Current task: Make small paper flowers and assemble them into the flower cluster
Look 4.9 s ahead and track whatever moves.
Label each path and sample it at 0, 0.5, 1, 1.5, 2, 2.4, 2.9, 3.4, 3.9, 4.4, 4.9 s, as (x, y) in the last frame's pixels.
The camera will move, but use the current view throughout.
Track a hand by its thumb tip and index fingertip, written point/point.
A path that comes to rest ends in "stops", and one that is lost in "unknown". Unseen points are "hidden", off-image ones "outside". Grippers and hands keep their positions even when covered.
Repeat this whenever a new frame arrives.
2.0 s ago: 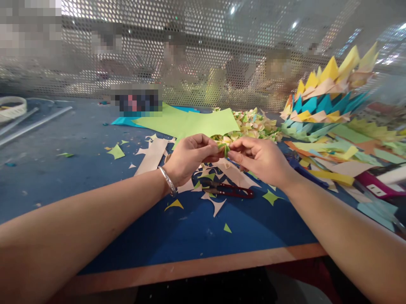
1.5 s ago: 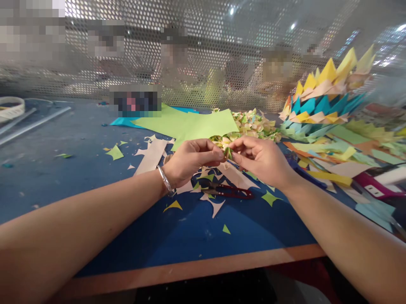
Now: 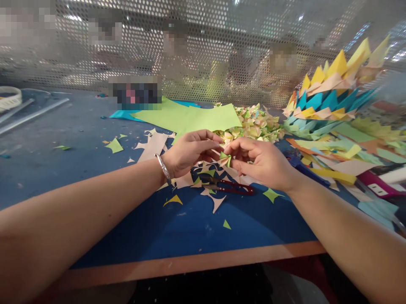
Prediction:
small green paper flower: (225, 159) (230, 150) stops
left hand: (221, 145)/(220, 145) (217, 150)/(226, 152) stops
right hand: (230, 164)/(226, 160) (230, 156)/(230, 149) stops

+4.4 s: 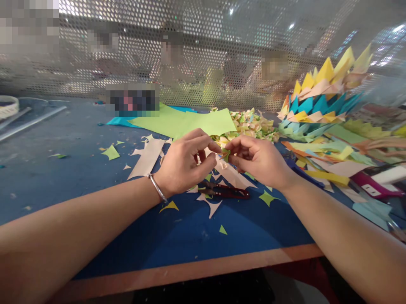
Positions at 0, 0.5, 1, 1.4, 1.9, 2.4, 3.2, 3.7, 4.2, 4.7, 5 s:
left hand: (213, 155)/(222, 156) (212, 154)/(222, 156) (221, 160)/(220, 158) (222, 160)/(220, 157) (214, 158)/(217, 159) (214, 158)/(219, 159) (218, 164)/(216, 163) (221, 164)/(216, 161) (220, 158)/(218, 158) (215, 159)/(220, 159) (212, 161)/(218, 161)
right hand: (226, 159)/(225, 153) (225, 160)/(225, 154) (224, 161)/(224, 155) (225, 161)/(225, 155) (223, 163)/(223, 158) (222, 163)/(222, 160) (223, 163)/(224, 162) (224, 163)/(226, 163) (227, 158)/(224, 156) (225, 158)/(223, 160) (224, 159)/(223, 165)

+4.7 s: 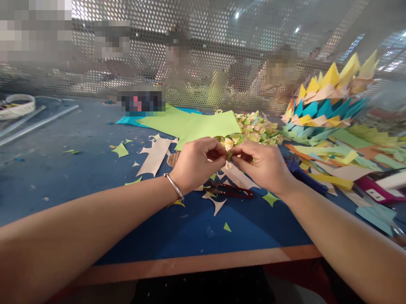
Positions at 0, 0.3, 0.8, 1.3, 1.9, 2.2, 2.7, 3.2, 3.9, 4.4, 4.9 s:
small green paper flower: (229, 155) (227, 156) (229, 156) (228, 158) (228, 159) (228, 159) (225, 161) (227, 159) (224, 156) (225, 155) (222, 148)
blue hot glue gun: (307, 177) (307, 177) (307, 177) (307, 177) (307, 177) (307, 177) (307, 177) (307, 177) (307, 177) (301, 173) (298, 170)
left hand: (221, 159)/(226, 159) (218, 160)/(224, 161) (223, 159)/(225, 160) (222, 162)/(224, 164) (220, 165)/(222, 166) (219, 167)/(221, 168) (217, 166)/(220, 168) (219, 166)/(221, 167) (215, 160)/(218, 161) (216, 154)/(220, 156) (216, 147)/(216, 150)
right hand: (231, 158)/(229, 160) (230, 159)/(229, 165) (232, 158)/(229, 162) (231, 161)/(230, 165) (230, 163)/(230, 167) (230, 163)/(232, 170) (229, 165)/(225, 169) (230, 163)/(230, 167) (230, 158)/(228, 159) (240, 154)/(240, 154) (293, 172)/(299, 169)

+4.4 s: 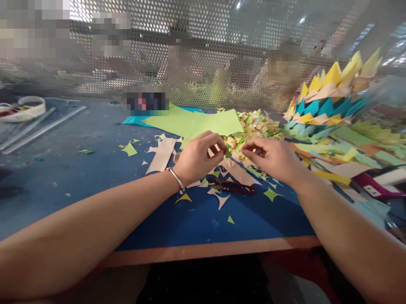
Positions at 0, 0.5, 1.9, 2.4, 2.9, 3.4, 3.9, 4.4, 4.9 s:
small green paper flower: (228, 154) (226, 147) (229, 148) (229, 154) (233, 158) stops
blue hot glue gun: (301, 170) (298, 168) (323, 157) (322, 170) (300, 177) (296, 176) (295, 177) (295, 179) (296, 181)
left hand: (220, 152)/(224, 155) (220, 146)/(220, 149) (224, 145)/(225, 150) (226, 152)/(223, 153) (227, 158)/(227, 162) stops
right hand: (243, 152)/(242, 152) (293, 169)/(298, 166) (307, 161)/(311, 175) (296, 184)/(294, 203) (280, 187)/(283, 204) (279, 185)/(280, 199) (277, 185)/(279, 199) (276, 187)/(279, 199) (276, 189)/(278, 200)

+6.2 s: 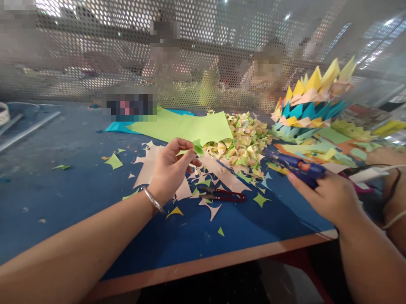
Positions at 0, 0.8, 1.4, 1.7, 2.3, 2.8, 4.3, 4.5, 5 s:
small green paper flower: (198, 148) (200, 151) (206, 157) (208, 160) (216, 164) (217, 165) (222, 165) (221, 164) (218, 167)
blue hot glue gun: (303, 169) (294, 173) (287, 175) stops
left hand: (197, 152)/(193, 150) (197, 152)/(195, 153) (202, 158)/(200, 159) (205, 161)/(202, 162) (211, 168)/(210, 169) (211, 168)/(211, 169) stops
right hand: (288, 177)/(295, 181) (232, 169)/(231, 168) (224, 172)/(225, 174) (225, 169)/(226, 172) (226, 166)/(227, 167) (225, 166)/(225, 168) (223, 169)/(225, 166) (224, 167)/(226, 165) (225, 167)/(228, 166)

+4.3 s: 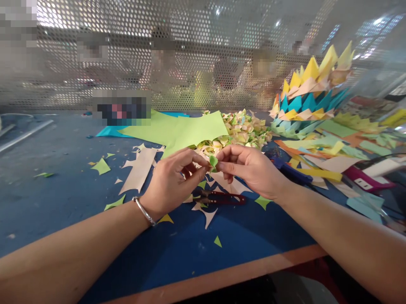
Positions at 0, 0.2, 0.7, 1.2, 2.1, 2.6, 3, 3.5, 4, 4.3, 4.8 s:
left hand: (204, 168)/(207, 171) (203, 168)/(206, 170) (203, 169)/(204, 172) (204, 169)/(204, 170) (204, 162)/(199, 165) (203, 163)/(200, 164) (204, 164)/(204, 164) (203, 166)/(204, 167) (205, 169)/(206, 169) (205, 170)/(208, 171) (206, 171)/(208, 175)
right hand: (214, 166)/(218, 164) (214, 164)/(218, 162) (216, 164)/(221, 163) (215, 168)/(219, 165) (217, 163)/(216, 154) (211, 170)/(215, 167) (215, 165)/(213, 160) (215, 170)/(217, 165) (215, 167)/(217, 164) (214, 172)/(219, 166) (215, 172)/(220, 168)

